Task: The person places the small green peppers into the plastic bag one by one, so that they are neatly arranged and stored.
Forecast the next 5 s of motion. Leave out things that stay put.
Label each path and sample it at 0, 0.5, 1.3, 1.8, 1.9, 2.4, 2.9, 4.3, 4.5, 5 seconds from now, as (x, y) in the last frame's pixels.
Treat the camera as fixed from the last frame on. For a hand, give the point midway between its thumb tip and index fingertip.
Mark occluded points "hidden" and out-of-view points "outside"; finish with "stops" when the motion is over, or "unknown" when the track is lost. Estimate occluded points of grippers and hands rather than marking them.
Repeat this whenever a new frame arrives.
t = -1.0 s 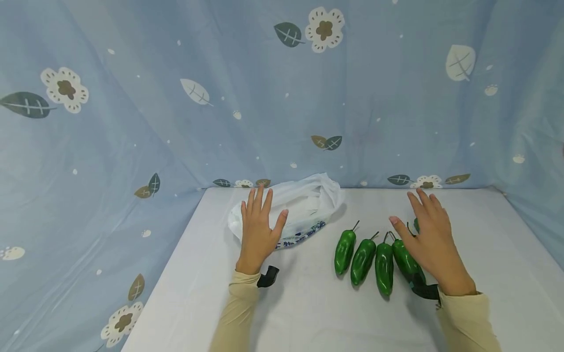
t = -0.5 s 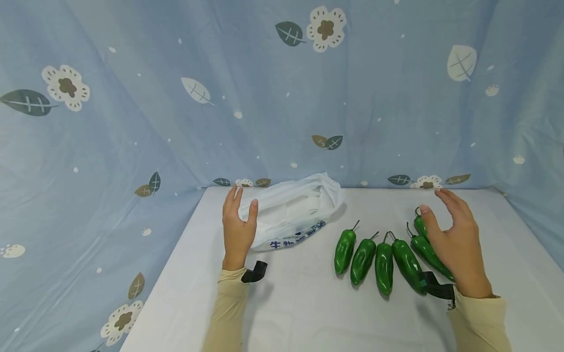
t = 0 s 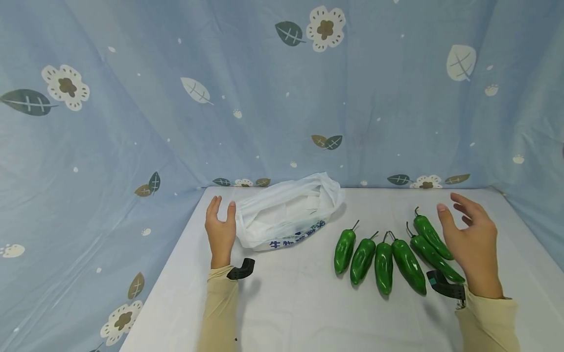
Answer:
small green pepper: (431, 236) (431, 236) (431, 236) (431, 236) (431, 236) (431, 236) (430, 236) (424, 230) (418, 227) (406, 224)
left hand: (223, 201) (224, 213) (229, 220) (229, 220) (230, 220) (232, 221) stops
right hand: (452, 200) (452, 202) (453, 211) (450, 224) (449, 227) (445, 233) (443, 238) (437, 231) (430, 227) (416, 225)

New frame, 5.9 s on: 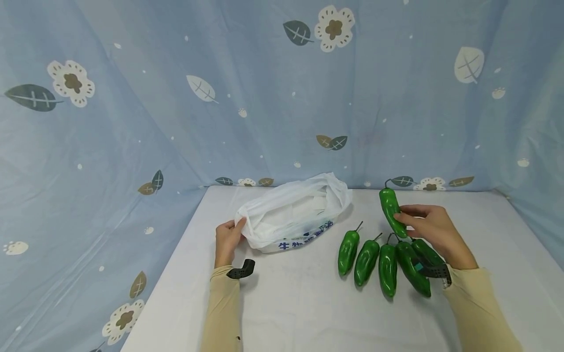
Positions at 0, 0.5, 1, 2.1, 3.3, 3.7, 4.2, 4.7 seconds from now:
small green pepper: (391, 212) (374, 204) (353, 199) (316, 200) (286, 204) (280, 207) (272, 213) (266, 218)
right hand: (397, 212) (379, 205) (358, 200) (319, 202) (288, 205) (282, 208) (273, 215) (267, 219)

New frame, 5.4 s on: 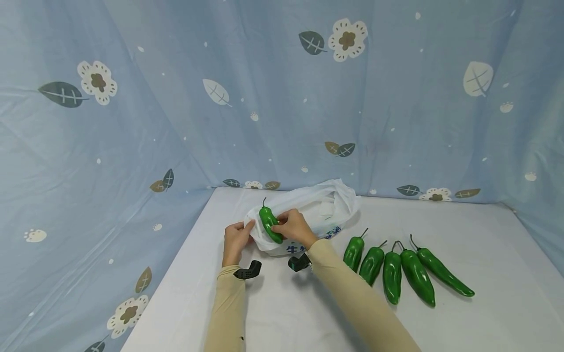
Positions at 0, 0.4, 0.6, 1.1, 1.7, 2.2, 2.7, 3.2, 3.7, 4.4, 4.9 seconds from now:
right hand: (270, 226) (269, 228) (269, 231) (269, 234) (270, 234) (273, 223) (283, 216) (319, 209) (379, 206) (442, 214) (466, 228)

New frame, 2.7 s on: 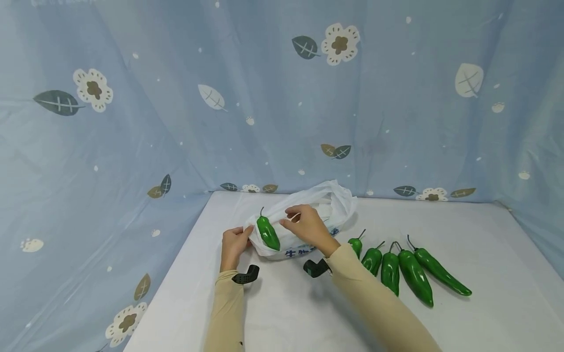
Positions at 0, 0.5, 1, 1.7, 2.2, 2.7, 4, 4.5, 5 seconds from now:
right hand: (280, 219) (315, 211) (375, 207) (437, 214) (461, 228) (465, 245) (457, 264) (451, 269) (451, 273)

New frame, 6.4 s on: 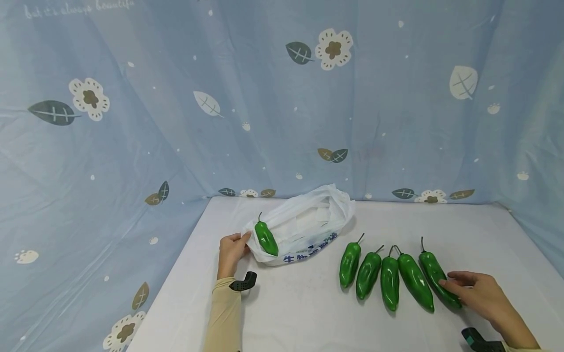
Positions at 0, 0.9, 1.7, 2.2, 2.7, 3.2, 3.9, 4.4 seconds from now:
long green pepper: (437, 280) (437, 280) (432, 268) (427, 258) (415, 247) (399, 237) (378, 227) (363, 223)
right hand: (448, 283) (446, 284) (442, 270) (437, 258) (425, 246) (409, 238) (385, 229) (369, 224)

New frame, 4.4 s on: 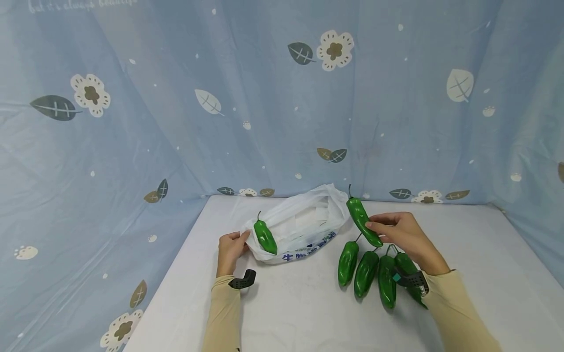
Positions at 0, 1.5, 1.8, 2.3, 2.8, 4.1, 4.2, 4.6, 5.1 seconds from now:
long green pepper: (362, 222) (321, 214) (316, 214) (307, 212) (298, 214) (286, 220) (285, 221) (283, 223) (282, 225)
right hand: (367, 223) (326, 215) (320, 214) (310, 214) (302, 216) (289, 222) (288, 222) (285, 225) (284, 227)

